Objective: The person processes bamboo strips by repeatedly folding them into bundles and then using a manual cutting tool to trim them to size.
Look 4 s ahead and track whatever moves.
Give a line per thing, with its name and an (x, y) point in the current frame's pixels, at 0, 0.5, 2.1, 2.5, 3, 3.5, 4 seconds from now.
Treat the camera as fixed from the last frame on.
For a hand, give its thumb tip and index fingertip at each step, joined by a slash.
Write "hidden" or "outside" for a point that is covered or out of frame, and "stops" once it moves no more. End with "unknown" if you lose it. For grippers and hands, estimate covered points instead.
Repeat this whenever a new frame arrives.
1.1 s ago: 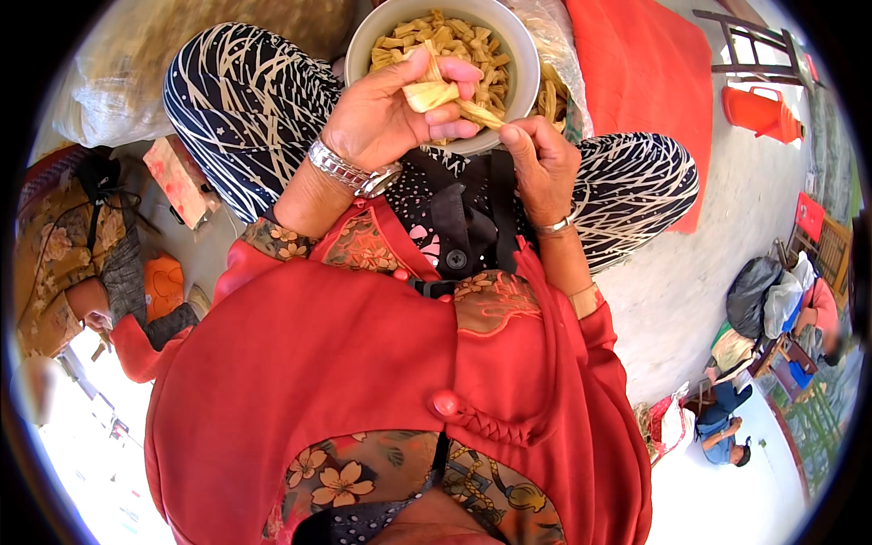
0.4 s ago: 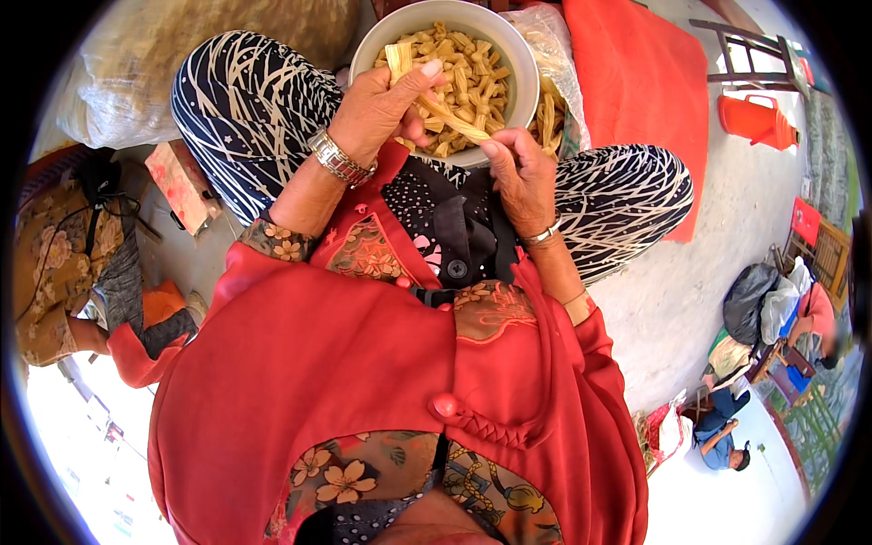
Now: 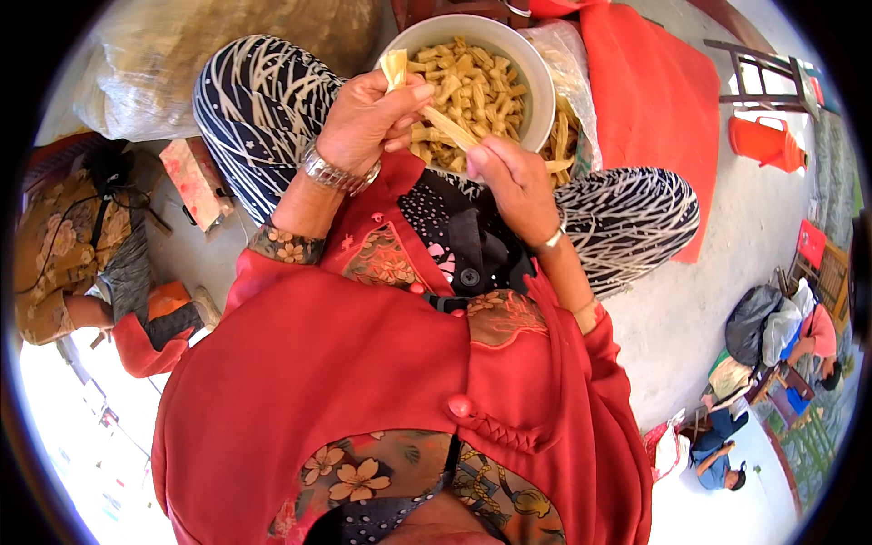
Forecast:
pale yellow bamboo strip: (433, 117) outside (501, 5) (291, 195) (320, 101) (354, 45) (386, 103)
left hand: (423, 84)/(425, 92) outside (492, 79)/(507, 114) (474, 75)/(502, 103) (283, 50)/(318, 53) (362, 96)/(346, 85) (362, 95)/(367, 75)
right hand: (475, 149)/(480, 174) outside (513, 28)/(505, 56) (301, 243)/(318, 211) (280, 223)/(293, 213) (380, 45)/(380, 62) (395, 89)/(399, 78)

